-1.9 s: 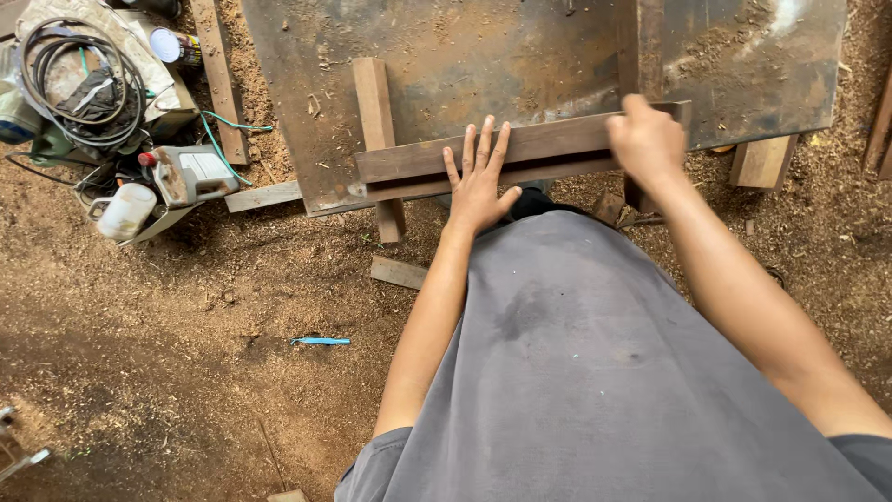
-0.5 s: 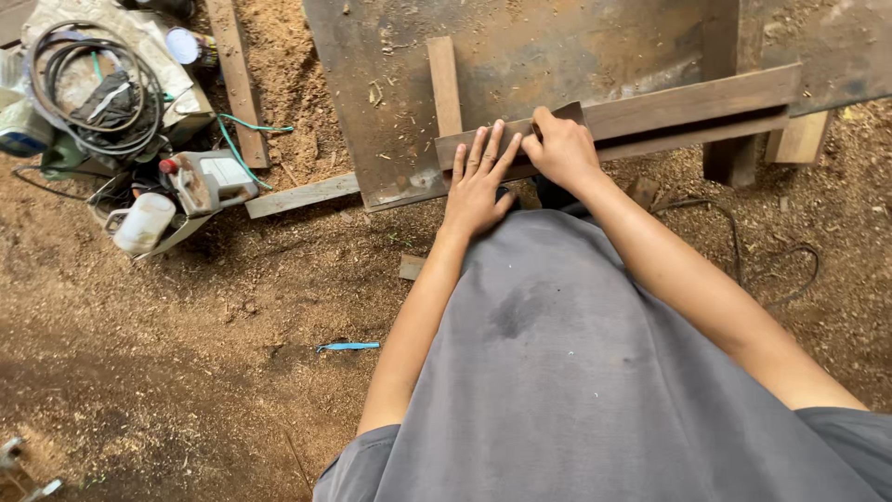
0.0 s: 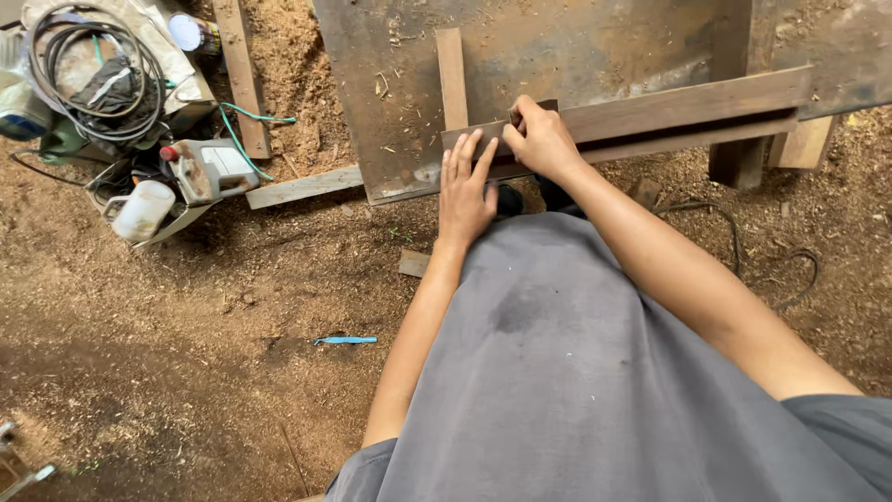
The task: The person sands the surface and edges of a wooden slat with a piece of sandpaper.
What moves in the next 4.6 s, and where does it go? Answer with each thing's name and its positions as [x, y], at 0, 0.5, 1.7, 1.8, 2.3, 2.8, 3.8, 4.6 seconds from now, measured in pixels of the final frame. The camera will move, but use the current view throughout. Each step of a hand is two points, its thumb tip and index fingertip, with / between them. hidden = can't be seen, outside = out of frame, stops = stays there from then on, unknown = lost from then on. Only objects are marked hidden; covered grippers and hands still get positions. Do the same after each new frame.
dark brown sandpaper piece: [538, 112] [522, 116] [524, 114] [563, 111] [552, 111] [540, 131] [520, 134] [535, 135]
left hand: [494, 181]/[496, 139] [478, 181]/[469, 152] [474, 180]/[447, 140] [483, 185]/[457, 138] [500, 192]/[480, 132] [499, 195]/[482, 135] [488, 187]/[461, 138] [482, 183]/[465, 137]
right hand: [518, 126]/[526, 119] [491, 132]/[503, 139] [480, 131]/[492, 134] [519, 125]/[530, 133] [524, 156]/[530, 145] [551, 172]/[558, 164] [523, 182]/[521, 168] [542, 178]/[544, 169]

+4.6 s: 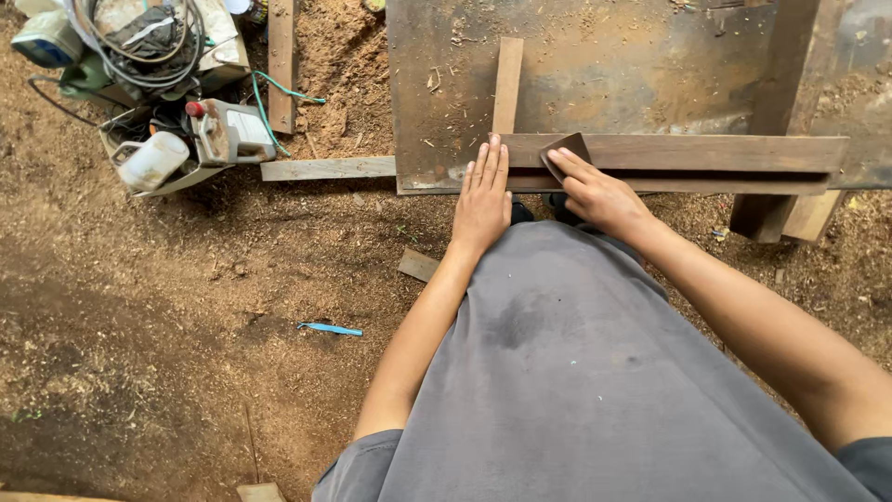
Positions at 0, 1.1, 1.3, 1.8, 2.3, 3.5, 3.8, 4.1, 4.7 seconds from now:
dark brown sandpaper piece: [566, 155] [563, 132] [610, 163] [622, 163] [634, 165] [610, 143] [621, 152] [617, 155] [651, 166]
left hand: [505, 191]/[499, 144] [520, 198]/[524, 144] [524, 201]/[529, 146] [535, 207]/[541, 147] [554, 208]/[553, 143] [569, 199]/[570, 133] [570, 207]/[579, 141] [570, 215]/[581, 148] [576, 218]/[586, 153]
right hand: [565, 197]/[568, 188] [561, 177]/[569, 172] [602, 199]/[609, 195] [614, 205]/[622, 203] [629, 206]/[639, 200] [617, 189]/[623, 180] [616, 194]/[622, 185] [610, 199]/[617, 192] [653, 209]/[663, 205]

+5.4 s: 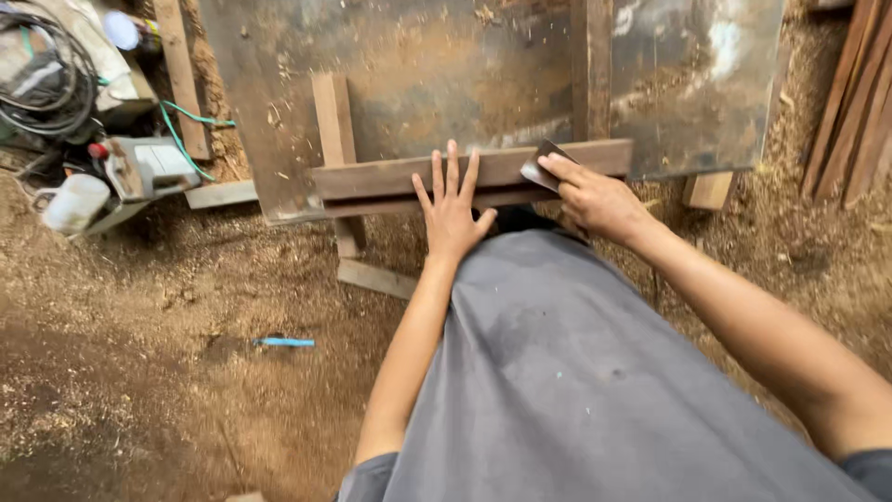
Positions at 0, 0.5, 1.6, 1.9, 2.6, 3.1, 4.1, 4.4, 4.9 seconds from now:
dark brown sandpaper piece: [548, 166] [513, 163] [394, 182] [372, 174] [407, 172] [414, 172] [485, 151] [540, 148] [553, 139]
left hand: [496, 218]/[476, 157] [480, 211]/[458, 165] [357, 217]/[345, 185] [345, 208]/[327, 179] [374, 230]/[346, 173] [385, 230]/[360, 171] [469, 222]/[475, 159] [469, 219]/[478, 160] [466, 221]/[468, 156]
right hand: [570, 208]/[573, 205] [524, 209]/[526, 201] [408, 225]/[407, 216] [386, 217]/[383, 207] [403, 210]/[408, 210] [413, 207]/[416, 205] [505, 166]/[491, 146] [564, 170]/[545, 152] [550, 153]/[546, 134]

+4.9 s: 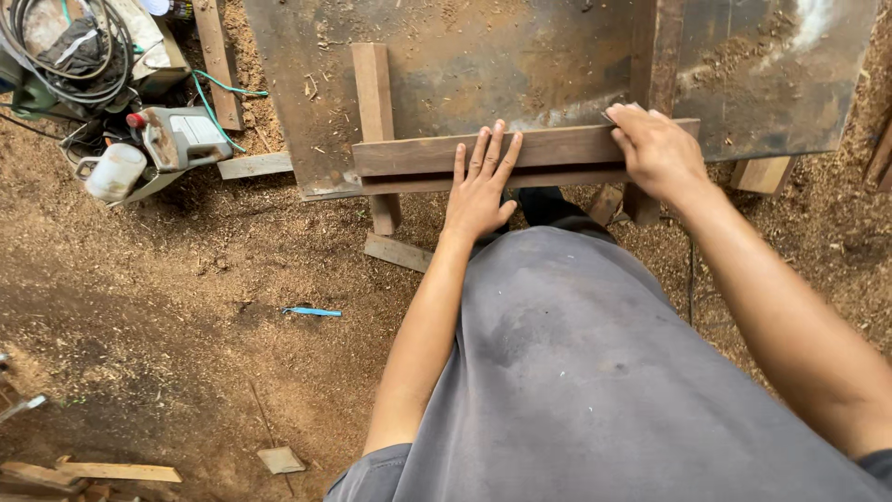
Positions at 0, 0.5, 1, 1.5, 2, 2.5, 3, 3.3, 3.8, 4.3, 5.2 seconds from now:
dark brown sandpaper piece: [613, 116] [631, 125] [650, 134] [634, 140] [578, 140] [546, 139] [567, 141] [545, 136] [455, 140] [429, 135] [496, 170]
left hand: [510, 204]/[518, 134] [515, 206]/[518, 138] [515, 205]/[515, 139] [515, 204]/[515, 139] [513, 203]/[518, 140] [499, 195]/[497, 148] [471, 196]/[468, 160] [446, 195]/[446, 165] [418, 188]/[425, 165] [414, 191]/[417, 170] [416, 187]/[406, 164]
right hand: [610, 131]/[606, 110] [605, 148]/[605, 113] [646, 155]/[638, 146] [633, 153]/[626, 157] [589, 159]/[583, 158] [561, 152]/[553, 151] [577, 159]/[566, 153] [561, 153]/[547, 145] [468, 160]/[460, 152] [442, 154]/[437, 147] [503, 180]/[501, 176]

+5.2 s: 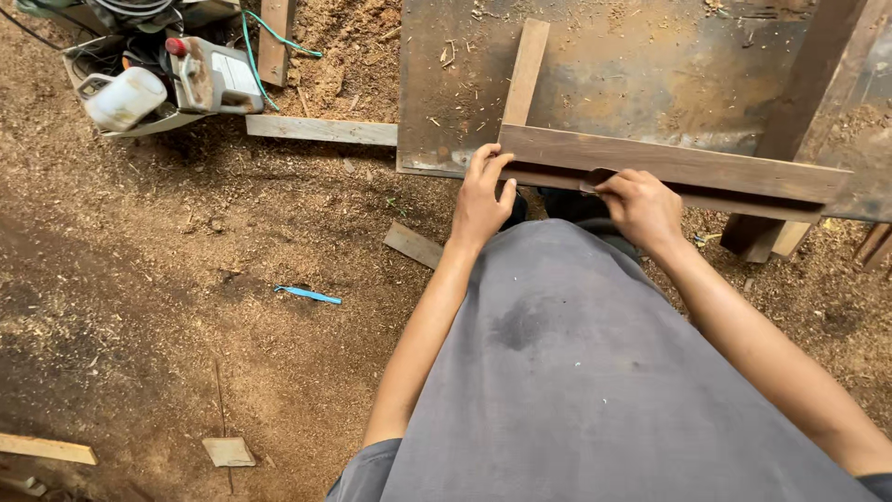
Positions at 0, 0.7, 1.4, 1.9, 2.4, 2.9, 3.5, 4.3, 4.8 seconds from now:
dark brown sandpaper piece: [596, 181] [581, 147] [619, 160] [736, 182] [812, 181] [808, 172] [677, 153] [573, 180] [546, 172]
left hand: [513, 181]/[510, 155] [518, 194]/[520, 158] [546, 210]/[551, 150] [626, 221]/[654, 162] [694, 222]/[729, 164] [673, 212]/[701, 166] [545, 196]/[548, 149] [507, 182]/[518, 137] [501, 186]/[517, 138]
right hand: [602, 192]/[599, 189] [580, 165]/[567, 153] [622, 181]/[614, 158] [731, 198]/[737, 170] [811, 197]/[804, 184] [802, 190]/[799, 188] [680, 172]/[678, 166] [585, 195]/[575, 186] [556, 191]/[544, 181]

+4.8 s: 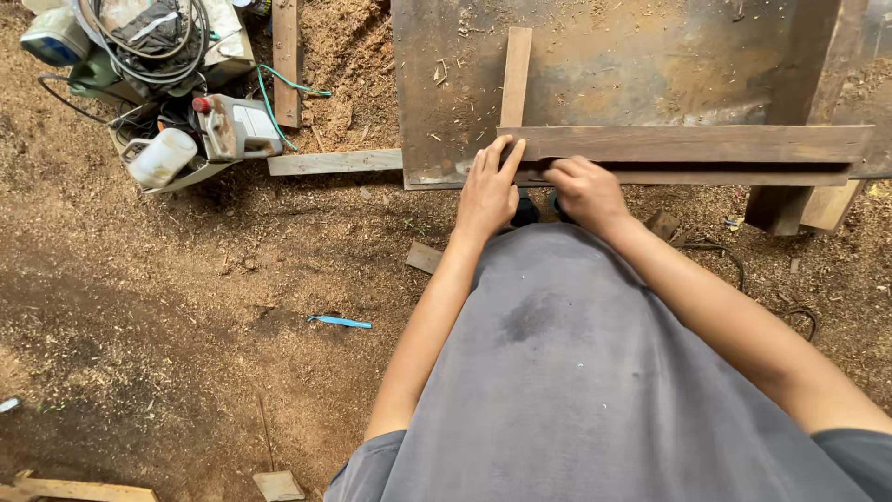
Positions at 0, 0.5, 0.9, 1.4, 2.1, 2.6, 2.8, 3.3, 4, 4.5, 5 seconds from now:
dark brown sandpaper piece: [552, 167] [601, 170] [643, 172] [752, 166] [836, 150] [772, 140] [663, 140] [619, 148] [680, 134] [695, 127] [701, 135]
left hand: [509, 186]/[519, 138] [507, 191]/[515, 136] [556, 190]/[564, 134] [605, 193]/[615, 127] [663, 193]/[665, 133] [619, 200]/[613, 144] [607, 200]/[610, 143] [572, 202]/[588, 142] [618, 194]/[623, 120] [637, 176]/[628, 136] [611, 165]/[637, 133]
right hand: [564, 184]/[551, 176] [533, 185]/[522, 174] [647, 188]/[639, 178] [745, 181]/[739, 176] [836, 170]/[834, 164] [767, 152]/[759, 151] [664, 163]/[657, 159] [619, 168]/[618, 164] [689, 153]/[689, 145] [702, 147]/[707, 137] [696, 159]/[700, 153]

